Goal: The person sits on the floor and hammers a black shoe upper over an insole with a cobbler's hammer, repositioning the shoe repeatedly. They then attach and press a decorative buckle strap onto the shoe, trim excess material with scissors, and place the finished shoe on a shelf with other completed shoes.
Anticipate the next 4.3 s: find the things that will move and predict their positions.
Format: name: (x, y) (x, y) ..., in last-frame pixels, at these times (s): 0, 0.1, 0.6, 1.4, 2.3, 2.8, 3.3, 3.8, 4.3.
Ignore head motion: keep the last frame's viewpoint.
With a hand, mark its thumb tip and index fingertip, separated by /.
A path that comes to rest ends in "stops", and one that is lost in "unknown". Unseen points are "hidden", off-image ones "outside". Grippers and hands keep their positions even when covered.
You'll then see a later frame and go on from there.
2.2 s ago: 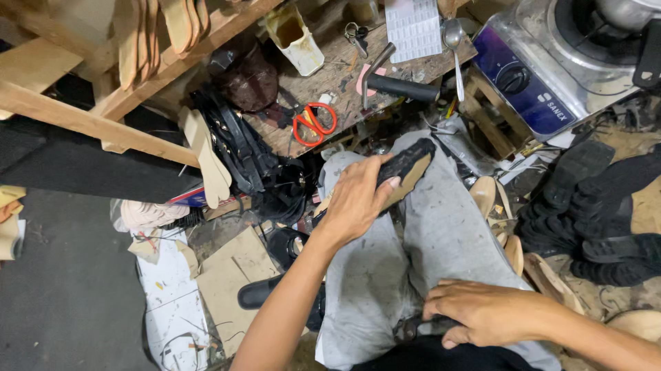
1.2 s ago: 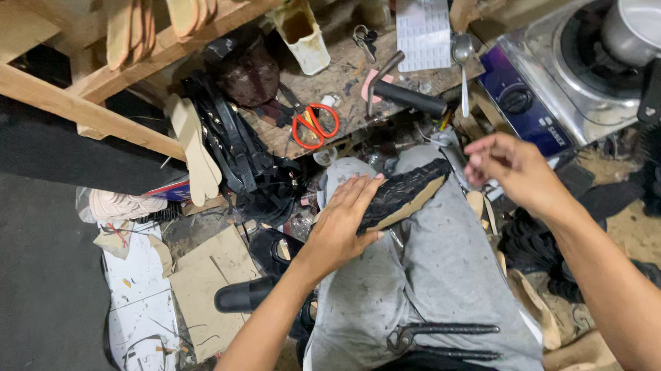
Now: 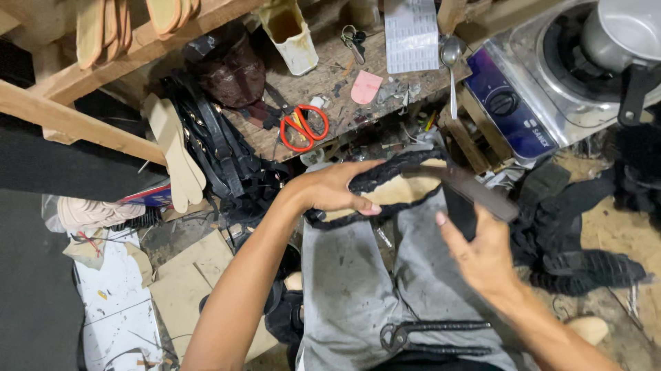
cobbler's hammer with black handle: (461, 201) (488, 214) (421, 220) (417, 221) (421, 243) (358, 224) (403, 237) (404, 221) (428, 207)
left hand: (375, 216)/(383, 162) (375, 215)/(386, 166) (366, 216)/(361, 170) (355, 217)/(315, 188) (355, 214)/(312, 186) (349, 210)/(314, 181) (353, 215)/(314, 188) stops
right hand: (440, 214)/(455, 197) (447, 218)/(454, 211) (412, 233)/(417, 218) (401, 239)/(402, 221) (370, 241)/(380, 231) (375, 247)/(379, 220) (374, 241)/(380, 231) (392, 238)/(396, 228) (417, 227)/(419, 204)

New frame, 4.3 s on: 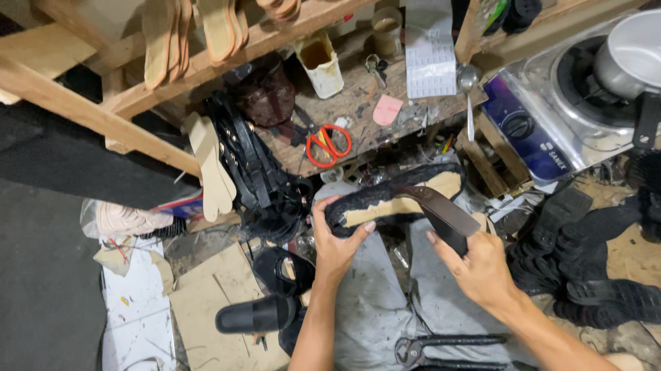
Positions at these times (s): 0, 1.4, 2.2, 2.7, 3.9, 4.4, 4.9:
black shoe on a wooden last: (393, 201) (387, 211) (385, 212) (372, 216) (373, 258) (355, 281) (368, 291)
cobbler's hammer with black handle: (446, 218) (494, 218) (380, 255) (418, 116) (408, 119) stops
left hand: (372, 223)/(337, 198) (367, 241)/(347, 210) (358, 246)/(339, 214) (347, 247)/(323, 219) (339, 238)/(331, 196) (336, 258)/(362, 259) (353, 281)/(378, 279)
right hand: (435, 239)/(437, 217) (479, 245)/(496, 246) (385, 275)/(396, 245) (427, 134)/(437, 117) (510, 233)/(501, 230) (460, 202)/(462, 194) (430, 180)/(432, 178)

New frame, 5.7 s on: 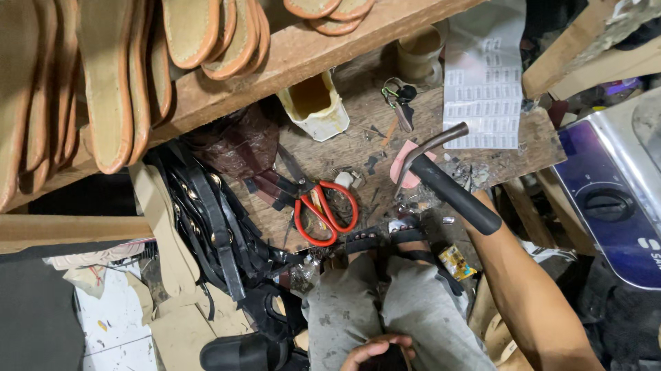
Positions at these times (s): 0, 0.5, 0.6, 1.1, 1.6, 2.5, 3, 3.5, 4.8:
black shoe on a wooden last: (386, 362) (399, 361) (400, 363) (398, 364) (395, 366) outside outside outside outside
left hand: (377, 344)/(399, 337) (389, 354)/(413, 347) (385, 356)/(403, 342) (397, 353)/(418, 350) outside/(400, 341) outside outside outside outside
right hand: (421, 161)/(414, 158) (423, 160)/(417, 158) (423, 159)/(417, 156) (415, 152)/(410, 149) (416, 153)/(411, 150) outside outside outside outside

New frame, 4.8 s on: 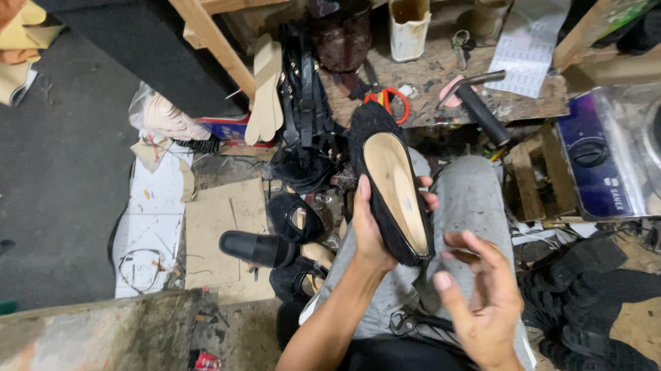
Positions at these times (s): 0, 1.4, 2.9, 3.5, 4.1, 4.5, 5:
black shoe on a wooden last: (390, 185) (445, 245) (484, 249) (478, 245) (434, 221) (435, 221) (425, 220)
cobbler's hammer with black handle: (477, 108) (477, 108) (477, 108) (477, 108) (477, 108) (472, 100) (520, 168)
left hand: (358, 178)/(415, 170) (450, 247)/(461, 217) (474, 191)/(499, 181) (494, 207)/(488, 151) (450, 186)/(450, 154) (448, 189)/(448, 170) (440, 188)/(444, 169)
right hand: (438, 272)/(465, 236) (486, 269)/(426, 260) (483, 257)/(453, 262) (485, 254)/(452, 259) (512, 181)/(511, 168) (481, 136)/(493, 107) (493, 200)/(509, 191)

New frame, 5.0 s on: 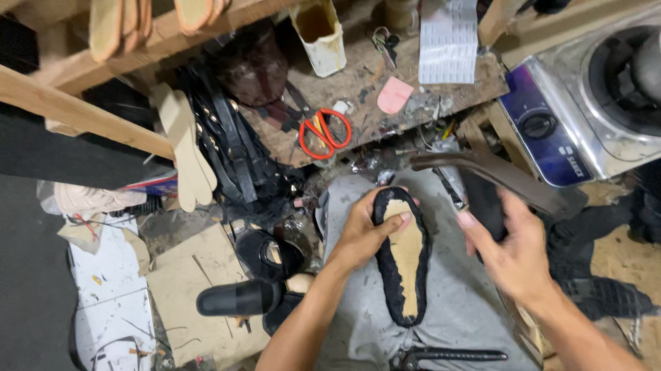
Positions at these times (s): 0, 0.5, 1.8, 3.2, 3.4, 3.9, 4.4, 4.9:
black shoe on a wooden last: (402, 257) (406, 265) (414, 285) (344, 191) (346, 178) (372, 207) (429, 266) (426, 295)
cobbler's hammer with black handle: (485, 191) (492, 247) (505, 217) (486, 92) (436, 98) (444, 104) stops
left hand: (408, 217)/(406, 193) (410, 222)/(409, 203) (418, 245)/(413, 212) (337, 158)/(303, 122) (338, 148)/(305, 112) (323, 161)/(317, 117) (341, 218)/(412, 175) (339, 249)/(419, 234)
right hand: (466, 221)/(478, 205) (445, 256)/(452, 239) (488, 254)/(495, 215) (475, 106)/(490, 75) (447, 119)/(452, 95) (429, 196)/(425, 172) (435, 301)/(470, 274) (424, 318)/(471, 301)

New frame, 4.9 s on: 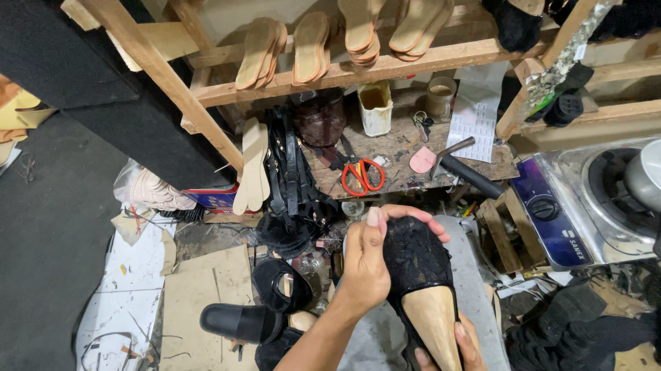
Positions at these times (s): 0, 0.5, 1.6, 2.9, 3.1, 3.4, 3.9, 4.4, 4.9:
black shoe on a wooden last: (426, 294) (428, 297) (376, 245) (385, 241) (386, 241) (387, 238) (390, 245) (427, 275) (420, 269)
left hand: (372, 208)/(426, 218) (398, 231)/(406, 220) (335, 236)/(394, 233) (352, 225)/(395, 220) (352, 225)/(396, 219) (359, 229)/(397, 215) (353, 242)/(409, 234) (423, 263)/(411, 240) (397, 248)/(400, 230)
right hand: (421, 347)/(465, 328) (419, 351)/(462, 331) (431, 312)/(453, 264) (428, 302)/(442, 260) (429, 302)/(442, 260) (431, 306)/(443, 261) (411, 339)/(434, 297) (455, 306)/(422, 299) (449, 312)/(417, 302)

